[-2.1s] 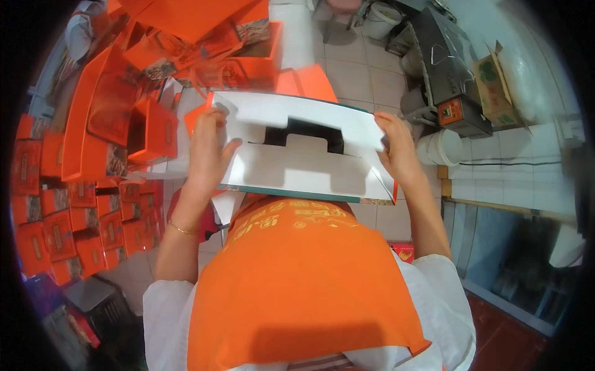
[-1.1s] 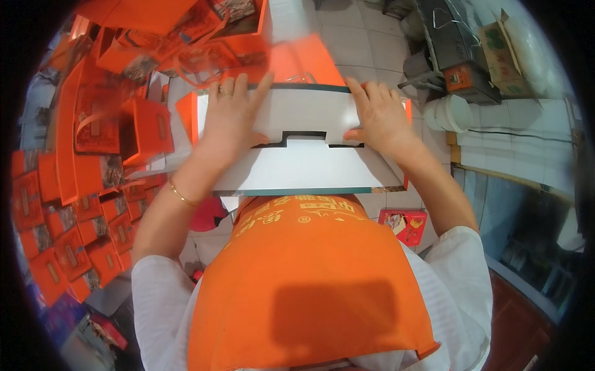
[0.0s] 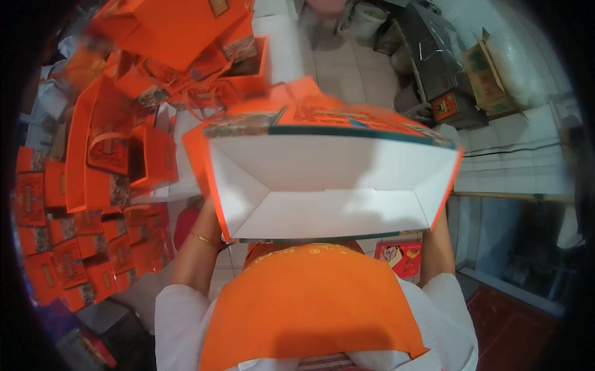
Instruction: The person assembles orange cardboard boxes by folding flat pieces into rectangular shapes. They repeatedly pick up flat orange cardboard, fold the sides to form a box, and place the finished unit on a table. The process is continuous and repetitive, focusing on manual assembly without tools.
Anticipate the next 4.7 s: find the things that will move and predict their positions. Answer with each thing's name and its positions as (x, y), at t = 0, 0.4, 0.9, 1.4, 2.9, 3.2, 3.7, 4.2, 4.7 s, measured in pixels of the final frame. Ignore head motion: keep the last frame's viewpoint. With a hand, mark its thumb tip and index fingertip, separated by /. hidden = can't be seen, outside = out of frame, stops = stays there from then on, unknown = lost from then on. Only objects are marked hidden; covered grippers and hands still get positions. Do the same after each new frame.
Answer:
orange cardboard gift box: (325, 176) (328, 87) (271, 162) (250, 163) (260, 171) (261, 174) (264, 180) (259, 159) (257, 152)
right hand: (440, 155)/(418, 139) (474, 148)/(449, 120) (373, 139)/(354, 137) (367, 120)/(356, 114) (299, 170)/(291, 144) (313, 201)/(303, 176) (313, 213)/(313, 213) (314, 189)/(312, 190) (308, 187)/(293, 179)

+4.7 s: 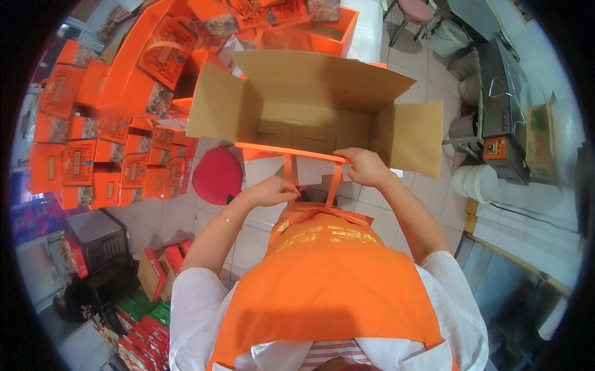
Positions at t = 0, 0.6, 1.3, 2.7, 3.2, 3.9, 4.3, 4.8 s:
orange cardboard gift box: (314, 113) (317, 132) (313, 150) (318, 148) (315, 142) (321, 143) (317, 142) (322, 155)
left hand: (293, 200)/(291, 197) (297, 180)/(293, 180) (299, 194)/(294, 182) (263, 127)/(265, 126) (332, 179)/(339, 162) (343, 184)/(346, 183) (353, 137)/(361, 130) (354, 134)/(359, 135)
right hand: (351, 166)/(339, 152) (354, 171)/(352, 169) (329, 138)/(324, 130) (373, 118)/(371, 116) (378, 120)/(371, 95) (363, 167)/(364, 143) (366, 168)/(389, 130) (367, 171)/(388, 132)

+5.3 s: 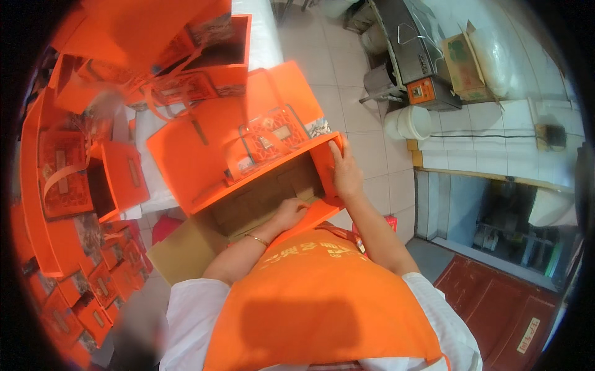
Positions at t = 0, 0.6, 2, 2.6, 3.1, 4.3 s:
left hand: (305, 210)/(309, 206) (313, 213)/(317, 205) (241, 213)/(223, 190) (238, 222)/(225, 198) (232, 215)/(219, 203) (192, 212)/(184, 201)
right hand: (331, 172)/(333, 143) (339, 173)/(341, 156) (254, 235)/(238, 220) (237, 148)/(240, 139) (233, 146)/(234, 133) (241, 148)/(241, 145)

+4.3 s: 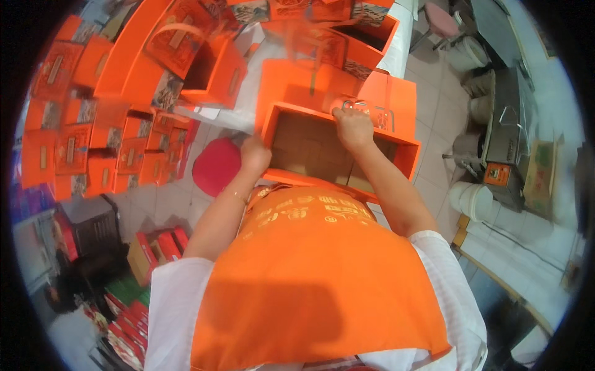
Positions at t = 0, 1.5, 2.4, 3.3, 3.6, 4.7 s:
orange cardboard gift box: (335, 148) (329, 154) (116, 11) (105, 93) stops
orange cardboard gift box: (386, 102) (386, 102) (386, 102) (340, 129) (334, 133) (330, 131)
left hand: (264, 142)/(263, 130) (238, 172)/(229, 146) (234, 202)/(227, 192) (269, 153)/(266, 151) (262, 160)/(261, 157) (255, 163)/(250, 159)
right hand: (340, 118)/(342, 115) (402, 178)/(398, 169) outside outside (378, 355)/(368, 367) (408, 177)/(419, 168)

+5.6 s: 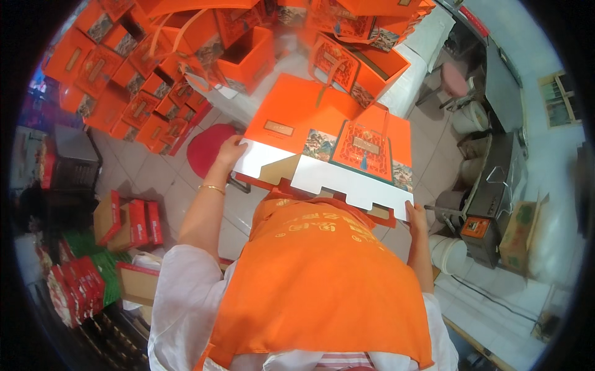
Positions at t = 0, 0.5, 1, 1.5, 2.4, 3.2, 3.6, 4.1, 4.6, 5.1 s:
orange cardboard gift box: (327, 150) (329, 131) (329, 120) (303, 136) (319, 115) (352, 150) (363, 154) (369, 166) (364, 169) (367, 173)
left hand: (246, 145)/(244, 139) (213, 104)/(233, 98) (189, 66)/(194, 55) (218, 56)/(229, 56) (245, 51)/(256, 48) (299, 79)/(309, 72) (302, 134)/(336, 86) (316, 143)/(344, 111) (309, 150)/(336, 128) (304, 153)/(314, 139)
right hand: (406, 202)/(405, 205) (448, 197)/(444, 189) (489, 225)/(482, 214) (446, 173)/(443, 159) (408, 144)/(408, 140) (350, 148)/(348, 110) (339, 152)/(342, 121) (491, 226)/(493, 216) (403, 210)/(407, 198) (399, 256)/(408, 224)

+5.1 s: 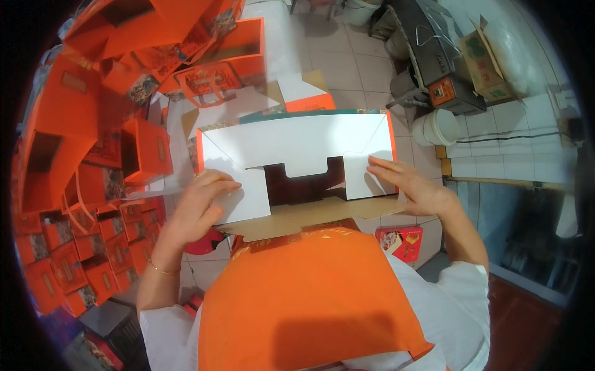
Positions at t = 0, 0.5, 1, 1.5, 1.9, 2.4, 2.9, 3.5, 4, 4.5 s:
orange cardboard gift box: (297, 169) (298, 157) (303, 165) (303, 155) (342, 153) (351, 68) (283, 121) (272, 147) (248, 150) (245, 153)
left hand: (233, 216)/(233, 187) (253, 184)/(255, 157) (268, 187)/(272, 175) (208, 166)/(199, 148) (235, 173)/(241, 154) (224, 102)/(239, 79) (218, 161)/(211, 151) (204, 148)/(194, 127) (171, 177)/(165, 160) (176, 180)/(171, 166)
right hand: (389, 200)/(374, 169) (360, 159)/(367, 135) (353, 171)/(346, 166) (399, 145)/(399, 137) (454, 153)/(440, 147) (461, 132)/(441, 122) (359, 151)/(352, 143) (357, 121)/(348, 107) (297, 79)/(286, 64) (274, 145)/(253, 115)

